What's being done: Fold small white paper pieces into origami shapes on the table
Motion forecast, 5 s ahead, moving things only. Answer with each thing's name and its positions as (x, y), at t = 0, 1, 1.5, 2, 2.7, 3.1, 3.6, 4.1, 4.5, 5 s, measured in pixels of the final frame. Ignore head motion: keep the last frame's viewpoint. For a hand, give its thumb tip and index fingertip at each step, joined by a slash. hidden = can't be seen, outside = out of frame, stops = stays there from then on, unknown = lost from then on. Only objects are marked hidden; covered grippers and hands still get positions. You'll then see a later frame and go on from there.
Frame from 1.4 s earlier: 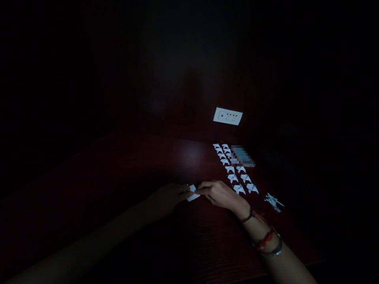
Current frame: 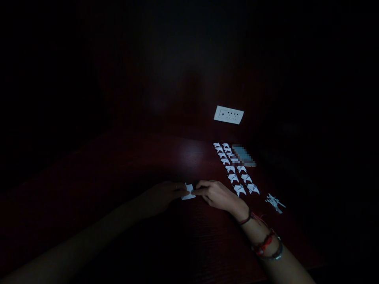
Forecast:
right hand: (203, 194)/(190, 194) (205, 193)/(190, 192) (208, 191)/(196, 191) (203, 194)/(190, 193) (204, 193)/(191, 191) (204, 193)/(191, 192) (205, 194)/(191, 191) (207, 190)/(195, 189) (206, 192)/(195, 193) (207, 189)/(198, 189)

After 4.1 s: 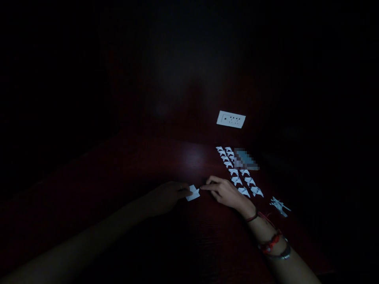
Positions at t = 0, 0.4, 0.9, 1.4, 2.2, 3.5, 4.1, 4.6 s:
left hand: (179, 197)/(194, 194) (175, 197)/(194, 194) (176, 197)/(193, 194) (181, 197)/(195, 194) (179, 197)/(194, 194) (177, 195)/(194, 194) (176, 196)/(194, 190) (180, 193)/(194, 186)
right hand: (212, 191)/(200, 190) (210, 193)/(200, 193) (211, 190)/(203, 190) (210, 192)/(198, 191) (213, 189)/(200, 190) (210, 190)/(198, 191) (205, 190)/(199, 188) (203, 190)/(199, 189)

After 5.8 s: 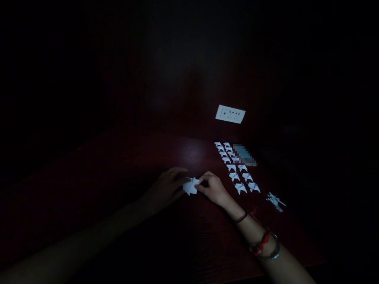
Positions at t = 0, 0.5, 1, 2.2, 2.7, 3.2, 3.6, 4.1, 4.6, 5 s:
small white folded origami paper: (190, 186) (191, 188) (191, 190) (190, 192) stops
left hand: (184, 189)/(190, 181) (183, 193)/(192, 188) (179, 195)/(192, 192) (174, 198)/(194, 193) stops
right hand: (196, 186)/(197, 184) (198, 188)/(197, 186) (199, 187)/(197, 188) (200, 194)/(197, 194) (201, 194)/(196, 195) (203, 195)/(195, 194) (205, 195)/(199, 196) (204, 196)/(195, 194) stops

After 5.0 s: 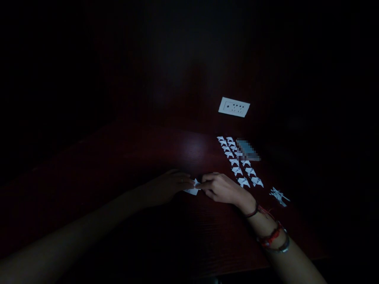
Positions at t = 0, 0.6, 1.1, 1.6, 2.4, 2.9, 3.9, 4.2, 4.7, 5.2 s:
small white folded origami paper: (192, 188) (191, 187) (191, 187) (188, 188) (188, 190) (188, 190) (186, 189) (183, 187) (191, 181) (191, 183)
left hand: (177, 189)/(198, 188) (177, 188)/(195, 190) (187, 190)/(195, 187) (187, 184)/(192, 183) (187, 187)/(191, 185) (187, 187)/(190, 187) (177, 192)/(190, 192) (169, 186)/(183, 188) (175, 191)/(191, 186) (181, 190)/(191, 182)
right hand: (207, 190)/(196, 189) (207, 191)/(196, 192) (199, 189)/(197, 188) (195, 185)/(194, 185) (196, 189)/(196, 188) (196, 188)/(195, 188) (201, 192)/(191, 192) (201, 190)/(192, 192) (205, 186)/(196, 186) (202, 190)/(194, 180)

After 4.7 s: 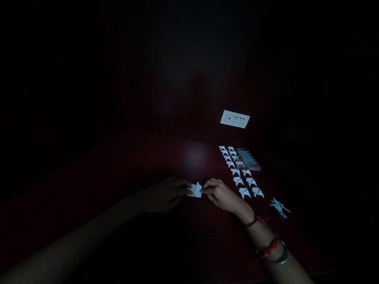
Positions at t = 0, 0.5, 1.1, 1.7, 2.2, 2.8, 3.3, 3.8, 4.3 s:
left hand: (180, 200)/(195, 195) (185, 199)/(194, 191) (186, 201)/(194, 195) (184, 196)/(194, 193) (184, 190)/(194, 185) (186, 192)/(196, 185) (184, 198)/(194, 192) (184, 199)/(194, 193) (185, 198)/(194, 189)
right hand: (208, 195)/(199, 195) (204, 199)/(197, 189) (207, 198)/(200, 194) (206, 194)/(197, 192) (206, 190)/(199, 187) (203, 191)/(197, 185) (206, 194)/(198, 191) (206, 192)/(196, 187) (207, 193)/(197, 193)

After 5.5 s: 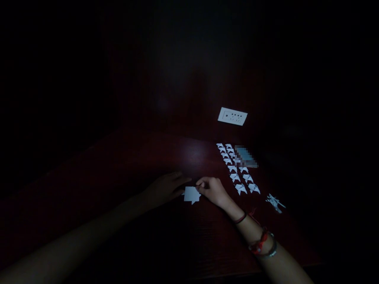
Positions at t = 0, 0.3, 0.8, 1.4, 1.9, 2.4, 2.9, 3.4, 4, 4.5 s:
left hand: (184, 190)/(192, 181) (181, 197)/(192, 195) (173, 197)/(190, 197) (174, 197)/(188, 193) (169, 199)/(187, 198) (165, 200)/(187, 199) (169, 200)/(188, 200) (170, 201)/(190, 199) (167, 201)/(189, 200) (170, 200)/(189, 199)
right hand: (197, 187)/(196, 186) (199, 193)/(194, 192) (199, 202)/(193, 201) (199, 198)/(194, 195) (202, 199)/(191, 199) (204, 198)/(192, 201) (203, 199)/(193, 201) (203, 195)/(195, 198) (202, 198)/(194, 202) (202, 196)/(193, 198)

